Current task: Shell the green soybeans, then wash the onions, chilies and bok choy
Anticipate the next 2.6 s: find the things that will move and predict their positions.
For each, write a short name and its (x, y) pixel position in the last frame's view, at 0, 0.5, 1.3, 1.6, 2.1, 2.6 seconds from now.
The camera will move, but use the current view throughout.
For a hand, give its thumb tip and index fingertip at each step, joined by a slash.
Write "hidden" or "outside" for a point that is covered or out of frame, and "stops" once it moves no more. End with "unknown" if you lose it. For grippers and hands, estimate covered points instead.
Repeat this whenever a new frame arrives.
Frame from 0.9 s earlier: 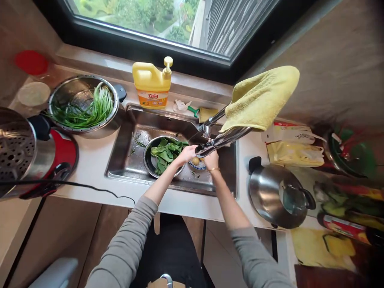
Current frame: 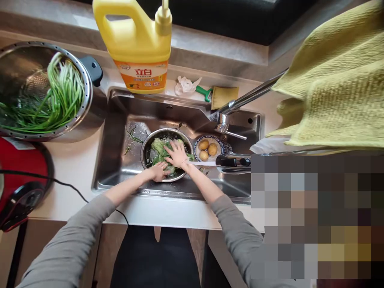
head of bok choy: (163, 153) (165, 159) (172, 162) (172, 161) stops
left hand: (165, 178)/(170, 173) (166, 147)/(156, 151) (171, 146)/(165, 147) (172, 152)/(163, 146) (174, 150)/(163, 148) (162, 139)/(171, 144)
right hand: (166, 158)/(164, 146) (171, 163)/(170, 149) (178, 156)/(178, 148) (176, 156)/(176, 148) (173, 161)/(177, 150) (174, 149)/(179, 140)

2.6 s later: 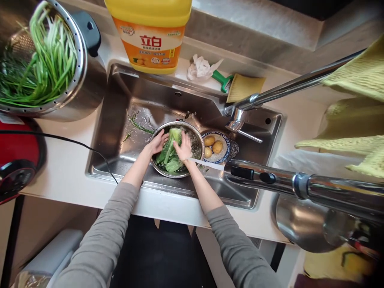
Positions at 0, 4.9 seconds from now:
left hand: (164, 128)/(173, 135) (176, 144)/(170, 135)
right hand: (176, 141)/(183, 131) (179, 149)/(186, 144)

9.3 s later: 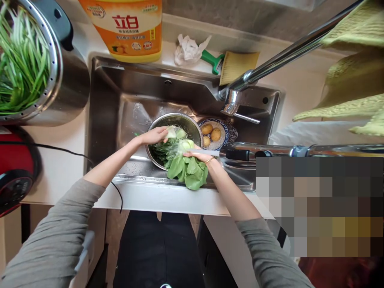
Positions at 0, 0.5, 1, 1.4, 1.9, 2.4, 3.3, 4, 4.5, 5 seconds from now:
head of bok choy: (188, 164) (188, 164) (172, 158) (150, 156) (170, 156) (196, 162) (195, 169) (158, 156) outside outside
loose bok choy leaves: hidden hidden hidden hidden hidden (176, 133) hidden (86, 169) outside outside
left hand: (170, 133)/(171, 138) (184, 135)/(183, 134) (181, 147)/(177, 138) (160, 147)/(161, 148) (171, 146)/(168, 139) (182, 139)/(173, 131) unknown

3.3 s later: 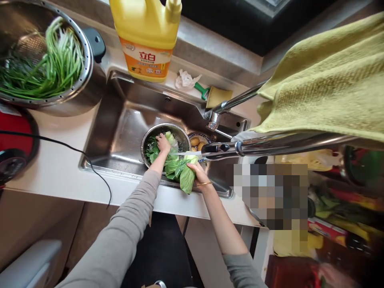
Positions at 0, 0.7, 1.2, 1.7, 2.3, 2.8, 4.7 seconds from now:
head of bok choy: (183, 170) (154, 153) outside outside (143, 175) (170, 157) (171, 157)
loose bok choy leaves: hidden (94, 152) outside outside hidden hidden hidden
right hand: (187, 163)/(189, 160) (162, 148)/(156, 147) outside outside (135, 175)/(146, 155) (166, 148)/(166, 146) (179, 145)/(176, 146)

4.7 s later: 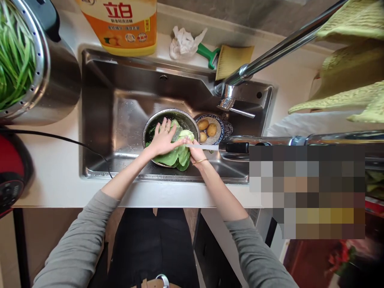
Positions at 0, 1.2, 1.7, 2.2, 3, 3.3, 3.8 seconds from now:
head of bok choy: (178, 150) (170, 153) (151, 145) (169, 156) (179, 164) (181, 161) (188, 160)
left hand: (182, 141)/(175, 125) (171, 143)/(168, 144) (156, 132)/(158, 142) (171, 145)/(167, 148) (174, 140)/(174, 140) (176, 146)/(175, 145) (165, 125)/(169, 127)
right hand: (185, 136)/(182, 137) (176, 148)/(170, 141) (176, 139)/(180, 129) (170, 145)/(172, 138) (172, 155)/(173, 151) (174, 154)/(174, 152) (181, 152)/(180, 154)

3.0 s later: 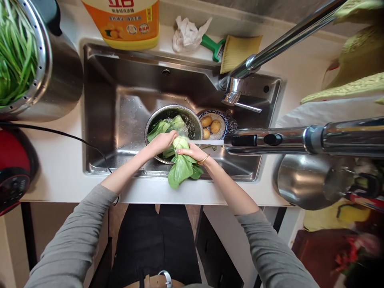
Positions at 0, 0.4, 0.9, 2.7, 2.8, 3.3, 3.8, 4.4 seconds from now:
head of bok choy: (182, 160) (184, 157) (191, 156) (189, 148) (186, 147) (176, 146) (171, 152) (154, 138)
left hand: (176, 136)/(176, 137) (179, 142)/(178, 142) (167, 121)/(171, 123) (174, 128)/(175, 121) (176, 127)/(177, 123) (178, 135)/(178, 128) (172, 154)/(175, 141) (162, 137)/(167, 135)
right hand: (175, 151)/(176, 147) (177, 150)/(176, 148) (184, 148)/(183, 151) (181, 140)/(178, 138) (180, 138)/(178, 136) (175, 141)/(176, 132) unknown

